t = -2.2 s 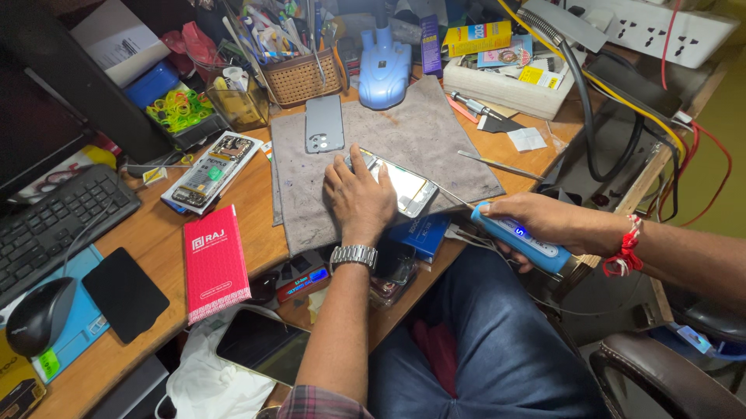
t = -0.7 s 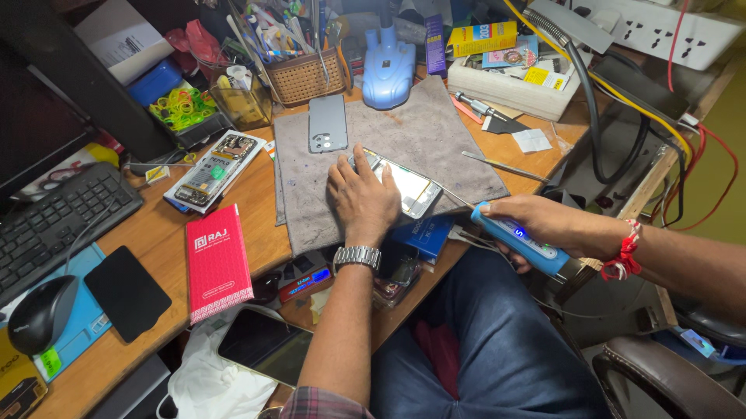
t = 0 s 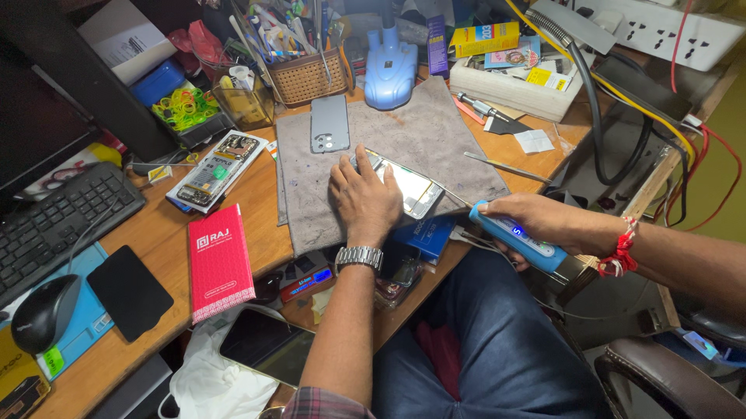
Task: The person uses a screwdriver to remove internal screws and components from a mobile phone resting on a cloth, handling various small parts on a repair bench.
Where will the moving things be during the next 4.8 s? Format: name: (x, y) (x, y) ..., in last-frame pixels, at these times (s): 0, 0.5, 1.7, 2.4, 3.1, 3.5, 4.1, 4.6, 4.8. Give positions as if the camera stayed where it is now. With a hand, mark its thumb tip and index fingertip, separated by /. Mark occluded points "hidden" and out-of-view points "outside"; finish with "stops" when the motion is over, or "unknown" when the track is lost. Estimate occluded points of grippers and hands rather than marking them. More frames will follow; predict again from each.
blue electric screwdriver: (511, 234) (508, 232) (507, 230) (506, 229) (509, 228) (509, 226) (506, 208) stops
left hand: (389, 170)/(355, 146) (389, 170)/(356, 146) (389, 170)/(356, 147) (389, 171)/(355, 146) (389, 171)/(354, 146) (389, 171)/(354, 146) (438, 187)/(360, 143) stops
right hand: (480, 203)/(490, 230) (479, 201)/(493, 234) (481, 198)/(489, 229) (481, 199)/(492, 231) (484, 200)/(491, 227) (483, 200)/(491, 229) (480, 205)/(492, 209) (480, 205)/(500, 213) (479, 204)/(499, 214)

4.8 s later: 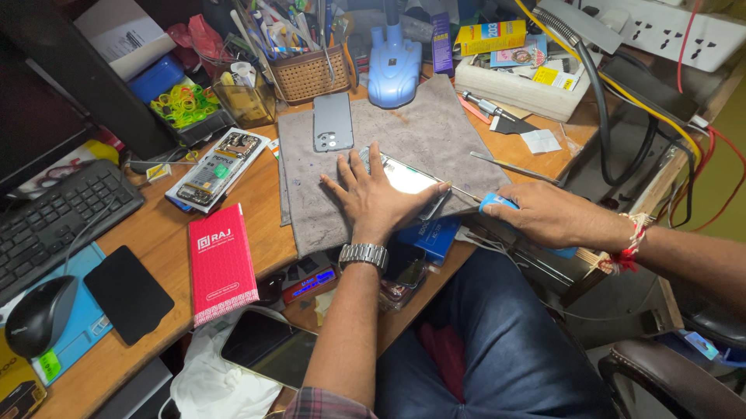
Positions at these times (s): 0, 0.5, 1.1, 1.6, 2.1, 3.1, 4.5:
blue electric screwdriver: (509, 209) (507, 208) (503, 206) (502, 205) (500, 204) (495, 200) (491, 205)
right hand: (487, 205)/(507, 215) (485, 204)/(506, 212) (483, 202)/(501, 212) (481, 203)/(498, 211) (478, 202)/(500, 214) (473, 197)/(487, 202) (471, 198)/(485, 207)

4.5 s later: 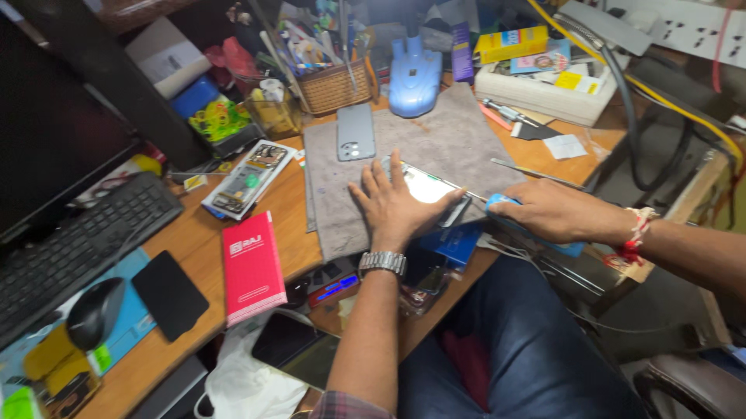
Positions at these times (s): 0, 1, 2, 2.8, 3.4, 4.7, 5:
blue electric screwdriver: (512, 209) (504, 206) (539, 217) (533, 212) (527, 212) (521, 209) (517, 205)
right hand: (491, 203)/(505, 212) (487, 204)/(505, 212) (519, 215)/(534, 219) (512, 211)/(531, 220) (508, 210)/(521, 215) (501, 205)/(521, 219) (499, 203)/(515, 216)

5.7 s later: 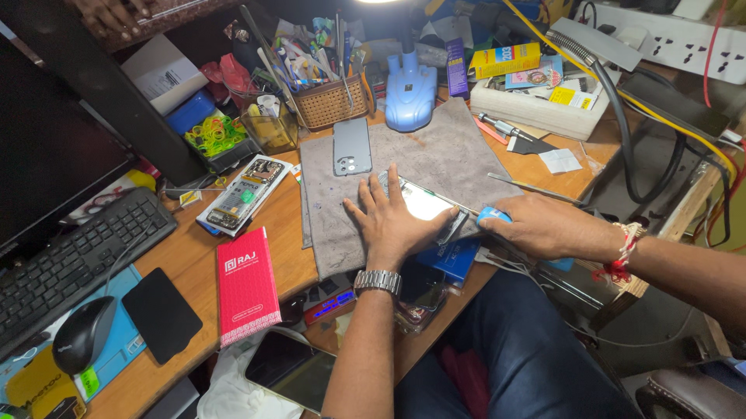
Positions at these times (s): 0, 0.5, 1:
blue electric screwdriver: (504, 221) (501, 218) (480, 174)
right hand: (485, 216)/(504, 231) (481, 217)/(501, 231) (466, 183)/(485, 171)

